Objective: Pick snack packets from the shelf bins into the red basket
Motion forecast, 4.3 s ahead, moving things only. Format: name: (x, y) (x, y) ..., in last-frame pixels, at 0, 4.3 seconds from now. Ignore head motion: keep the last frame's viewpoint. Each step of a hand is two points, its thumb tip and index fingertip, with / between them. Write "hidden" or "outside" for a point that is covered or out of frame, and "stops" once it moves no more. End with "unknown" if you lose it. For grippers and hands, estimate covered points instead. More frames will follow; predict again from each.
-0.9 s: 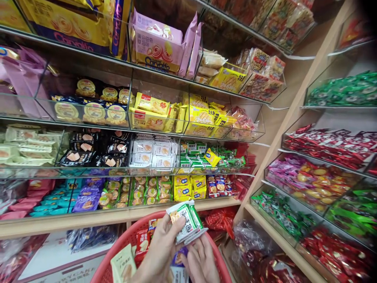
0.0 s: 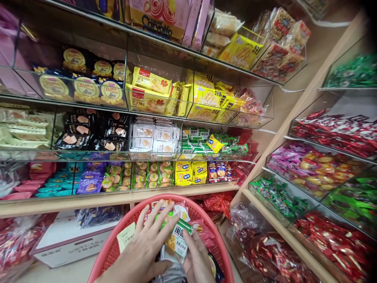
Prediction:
green and white snack packet: (178, 238) outside
left hand: (166, 260)/(180, 217) (139, 270)/(139, 244)
right hand: (185, 232)/(187, 223) outside/(240, 276)

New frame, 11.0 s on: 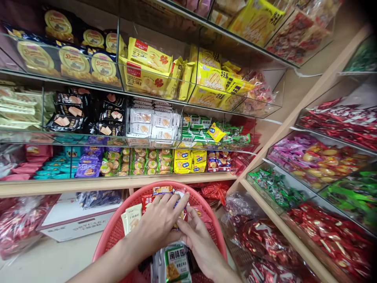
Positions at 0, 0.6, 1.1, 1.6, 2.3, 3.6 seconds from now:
red and blue cracker packet: (180, 216) (162, 235) (127, 273) outside hidden outside
left hand: (181, 231)/(191, 197) (152, 242)/(177, 207) outside/(150, 236) outside/(155, 274) outside/(158, 264) (142, 262)/(142, 265)
right hand: (181, 219)/(182, 204) (167, 236)/(168, 215) (180, 247)/(174, 227) (233, 247)/(228, 230) (232, 258)/(227, 242) (228, 263)/(222, 251)

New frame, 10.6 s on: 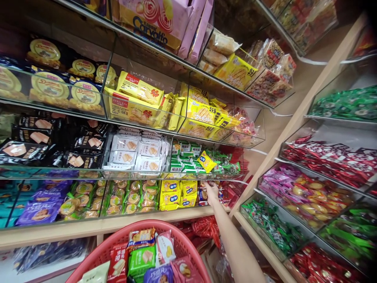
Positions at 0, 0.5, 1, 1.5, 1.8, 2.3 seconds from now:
red and blue cracker packet: hidden (208, 191) (204, 224) (179, 276) outside outside
right hand: (207, 179)/(206, 180) (212, 183)/(210, 184) (208, 217)/(207, 218) (180, 276)/(179, 268) outside/(176, 277) outside/(170, 277)

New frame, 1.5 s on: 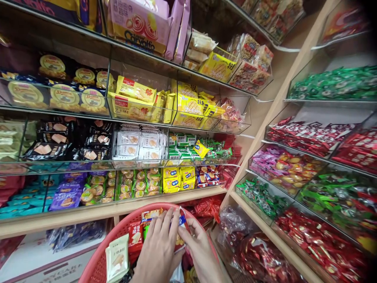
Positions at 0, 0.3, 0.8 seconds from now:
red and blue cracker packet: (180, 230) (178, 243) (167, 250)
left hand: (172, 242)/(180, 214) (161, 260)/(178, 224) (151, 276)/(172, 232)
right hand: (180, 227)/(180, 225) (177, 240)/(179, 233) (169, 252)/(174, 232)

